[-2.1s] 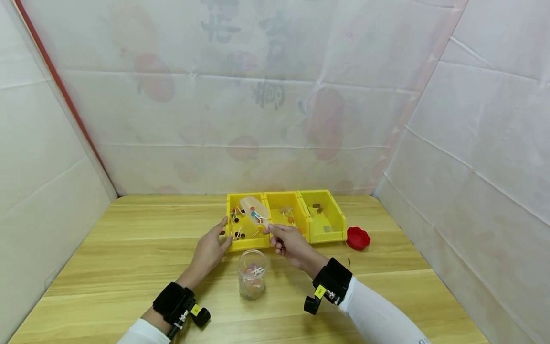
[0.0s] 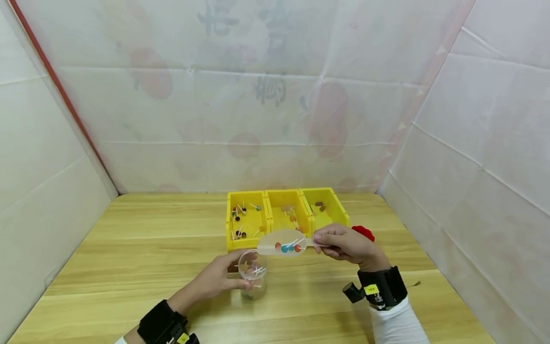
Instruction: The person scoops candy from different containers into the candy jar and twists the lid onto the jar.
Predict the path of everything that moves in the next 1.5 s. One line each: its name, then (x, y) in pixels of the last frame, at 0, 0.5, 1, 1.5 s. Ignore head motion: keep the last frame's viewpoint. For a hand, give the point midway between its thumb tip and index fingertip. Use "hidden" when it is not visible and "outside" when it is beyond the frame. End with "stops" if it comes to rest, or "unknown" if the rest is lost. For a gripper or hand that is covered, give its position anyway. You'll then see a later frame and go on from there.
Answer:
translucent plastic scoop: (284, 242) (288, 251) (289, 242) (291, 211)
scoopful of colorful lollipops: (288, 247) (256, 261) (253, 268) (253, 268)
right hand: (322, 249) (325, 251) (327, 245) (320, 227)

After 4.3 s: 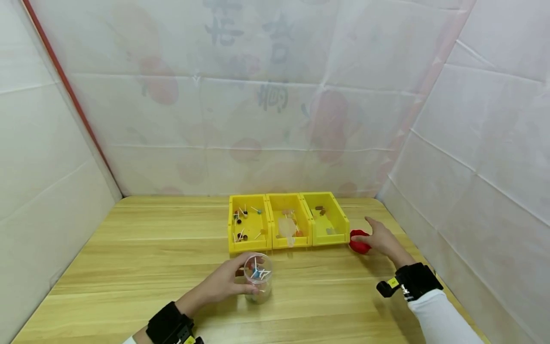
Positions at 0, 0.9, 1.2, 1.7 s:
red jar lid: (360, 241) (358, 239) (359, 234) (352, 227)

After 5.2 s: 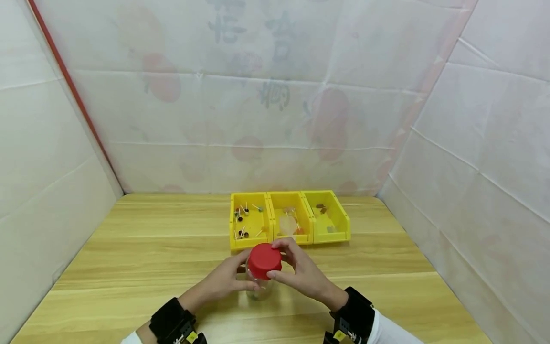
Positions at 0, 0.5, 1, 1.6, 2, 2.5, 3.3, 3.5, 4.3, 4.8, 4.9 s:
red jar lid: (265, 261) (259, 265) (260, 267) (262, 271) (262, 272) (263, 266) stops
left hand: (267, 271) (267, 274) (266, 280) stops
right hand: (272, 262) (260, 269) (255, 271) (257, 275) (254, 276) (261, 268) (262, 268) (261, 269) (265, 261) (258, 271) (258, 271)

